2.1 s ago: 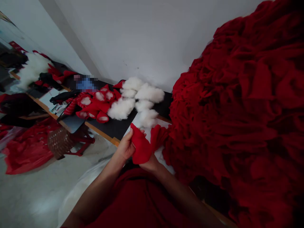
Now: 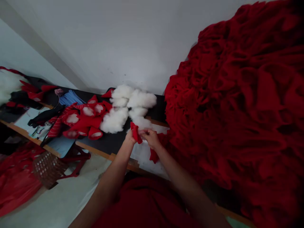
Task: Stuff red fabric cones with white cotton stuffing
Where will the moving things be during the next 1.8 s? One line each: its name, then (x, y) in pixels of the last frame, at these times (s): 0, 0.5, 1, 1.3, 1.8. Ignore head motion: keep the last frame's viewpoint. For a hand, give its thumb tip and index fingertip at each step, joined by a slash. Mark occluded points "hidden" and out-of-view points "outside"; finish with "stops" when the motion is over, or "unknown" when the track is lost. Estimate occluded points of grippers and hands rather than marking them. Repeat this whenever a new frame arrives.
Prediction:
red fabric cone: (135, 132) (132, 138) (138, 142) (140, 142) (144, 149)
white cotton tuft: (143, 127) (155, 141) (140, 150) (143, 151) (145, 151)
left hand: (135, 124)/(137, 124) (130, 130)/(138, 131) unknown
right hand: (142, 132)/(142, 132) (160, 140)/(160, 135) (141, 149)/(140, 149) (144, 149)/(144, 148) (149, 155)/(147, 155)

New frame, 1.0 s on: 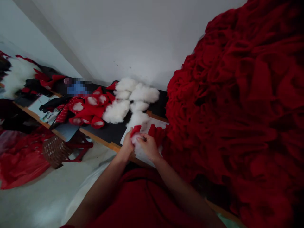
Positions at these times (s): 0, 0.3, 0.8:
red fabric cone: (135, 132) (137, 132) (140, 138)
right hand: (137, 138)/(136, 138) (140, 138)/(140, 138) (144, 144)/(142, 143)

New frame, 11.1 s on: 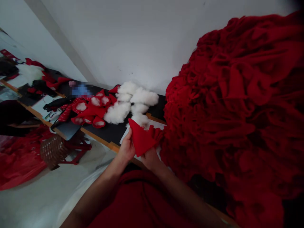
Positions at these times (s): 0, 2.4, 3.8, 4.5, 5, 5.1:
red fabric cone: (142, 139) (129, 127) (144, 130) (137, 129) (139, 130) (140, 131)
left hand: (133, 128)/(141, 127) (123, 119)/(128, 119) (137, 125)/(147, 123) (131, 124)/(141, 123) (133, 124)/(139, 124) (136, 125)/(142, 126)

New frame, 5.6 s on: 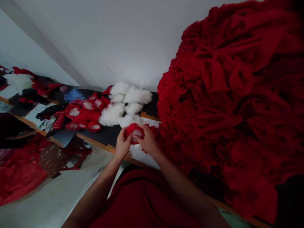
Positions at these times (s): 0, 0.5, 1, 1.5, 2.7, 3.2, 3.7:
left hand: (133, 135)/(132, 129) (132, 139)/(131, 129) (127, 133)/(129, 127) (126, 123)/(131, 123) (123, 124)/(133, 123) (126, 124)/(130, 123) (128, 127)/(129, 124)
right hand: (136, 135)/(136, 127) (142, 135)/(138, 129) (143, 131)/(142, 127) (136, 137)/(132, 131) (131, 138)/(127, 130) stops

